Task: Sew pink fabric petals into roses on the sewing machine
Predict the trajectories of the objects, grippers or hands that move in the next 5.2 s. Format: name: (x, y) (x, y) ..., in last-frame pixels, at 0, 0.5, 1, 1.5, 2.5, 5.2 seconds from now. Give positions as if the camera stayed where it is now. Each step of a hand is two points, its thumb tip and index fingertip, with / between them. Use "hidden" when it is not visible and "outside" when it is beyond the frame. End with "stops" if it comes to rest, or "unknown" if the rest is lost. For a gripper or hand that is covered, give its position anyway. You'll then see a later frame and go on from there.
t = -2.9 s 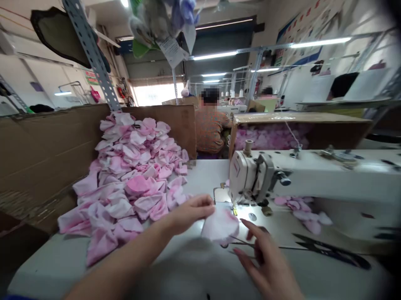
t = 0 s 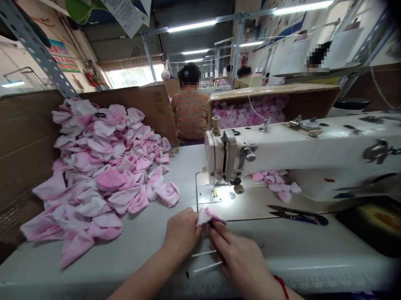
metal tweezers: (212, 259) (209, 261) (209, 261) (215, 246) (215, 244) (230, 231)
pink fabric piece with black tag: (210, 218) (215, 219) (215, 220) (211, 215) (204, 214) (213, 208)
pink folded fabric piece: (167, 193) (167, 193) (167, 193) (167, 193) (178, 201) (206, 197)
left hand: (198, 223)/(197, 227) (203, 222)/(208, 214) (208, 213)/(211, 212) (212, 202)/(210, 203) (175, 212)/(187, 209) (215, 206)/(215, 208)
right hand: (222, 247)/(209, 230) (227, 254)/(211, 232) (226, 252)/(210, 229) (222, 239)/(209, 222) (218, 238)/(210, 227) (224, 219)/(215, 213)

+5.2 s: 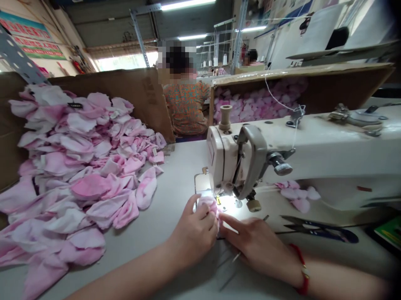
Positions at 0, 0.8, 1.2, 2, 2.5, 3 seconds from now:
metal tweezers: (239, 253) (231, 260) (232, 250) hidden hidden (229, 245)
pink folded fabric piece: (207, 206) (207, 204) (209, 202) (207, 192) stops
left hand: (219, 222)/(220, 222) (222, 224)/(224, 217) (222, 223)/(226, 219) (215, 212)/(223, 205) (213, 215)/(222, 209) (216, 215)/(223, 214)
right hand: (231, 236)/(219, 227) (232, 241)/(226, 240) (239, 251)/(230, 239) (245, 202)/(248, 209) (245, 202)/(248, 207) (228, 237)/(219, 226)

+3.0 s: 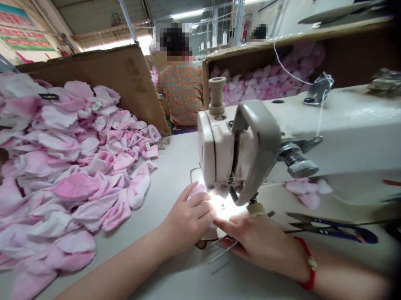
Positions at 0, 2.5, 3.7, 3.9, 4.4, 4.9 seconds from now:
metal tweezers: (227, 249) hidden (253, 263) (251, 260) (252, 247) (250, 244)
small pale pink petal: hidden hidden (224, 242) (219, 240) (215, 236) (214, 232)
left hand: (212, 217)/(220, 214) (204, 220)/(226, 215) (215, 248)/(220, 244) (221, 248)/(221, 235) (221, 245)/(214, 228) (223, 240)/(215, 225)

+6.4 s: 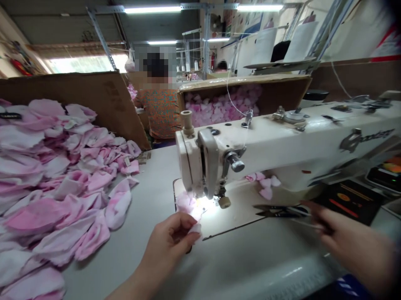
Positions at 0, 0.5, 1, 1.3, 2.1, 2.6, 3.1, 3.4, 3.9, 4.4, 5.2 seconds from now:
metal tweezers: hidden hidden (293, 237) (230, 233) hidden hidden hidden hidden hidden hidden hidden
small pale pink petal: (195, 229) (197, 230) (199, 233) (197, 233) (196, 214) (197, 220) (196, 222) (198, 223) (198, 224) (197, 222) (197, 219)
left hand: (199, 232)/(194, 231) (200, 235)/(197, 233) (202, 238)/(198, 234) (200, 238)/(194, 225) (193, 222)/(199, 214) (193, 209)/(195, 211) (191, 210)/(201, 213) (195, 212)/(202, 216) (190, 215)/(200, 216) (195, 212)/(200, 211) (193, 213)/(200, 210)

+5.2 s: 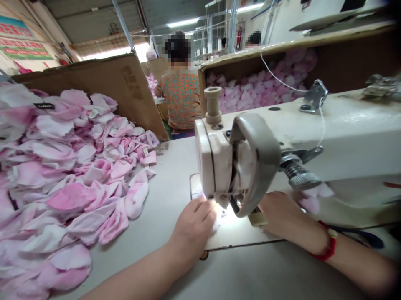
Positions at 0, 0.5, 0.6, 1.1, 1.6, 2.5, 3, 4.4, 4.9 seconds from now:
left hand: (212, 215)/(220, 212) (214, 213)/(220, 219) (213, 214)/(221, 215) (214, 216)/(221, 211) (209, 213)/(219, 213) (215, 219)/(222, 213) (214, 217)/(222, 211) (207, 221)/(217, 221) (208, 218)/(215, 215)

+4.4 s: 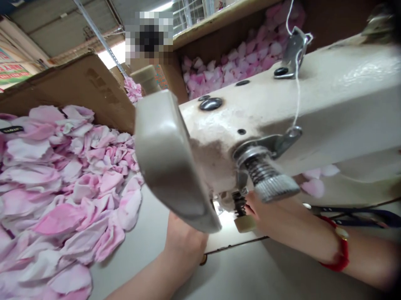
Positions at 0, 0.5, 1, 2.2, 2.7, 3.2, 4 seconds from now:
metal tweezers: hidden hidden hidden hidden (233, 220) (228, 272) (224, 274)
pink folded fabric piece: hidden hidden hidden (189, 201) (198, 213) hidden hidden
small pale pink petal: hidden hidden hidden hidden (199, 221) (209, 230) (208, 234)
left hand: (202, 225)/(212, 222) (202, 222)/(210, 217) (201, 224)/(211, 227) (205, 223)/(210, 217) (201, 215)/(204, 215) (202, 221)/(206, 217) (208, 220)/(212, 217)
right hand: (243, 204)/(248, 212) (240, 204)/(247, 212) (239, 201)/(243, 211) (241, 198)/(252, 207) (246, 212)/(236, 212) (229, 255)/(211, 234) (234, 269)/(221, 241)

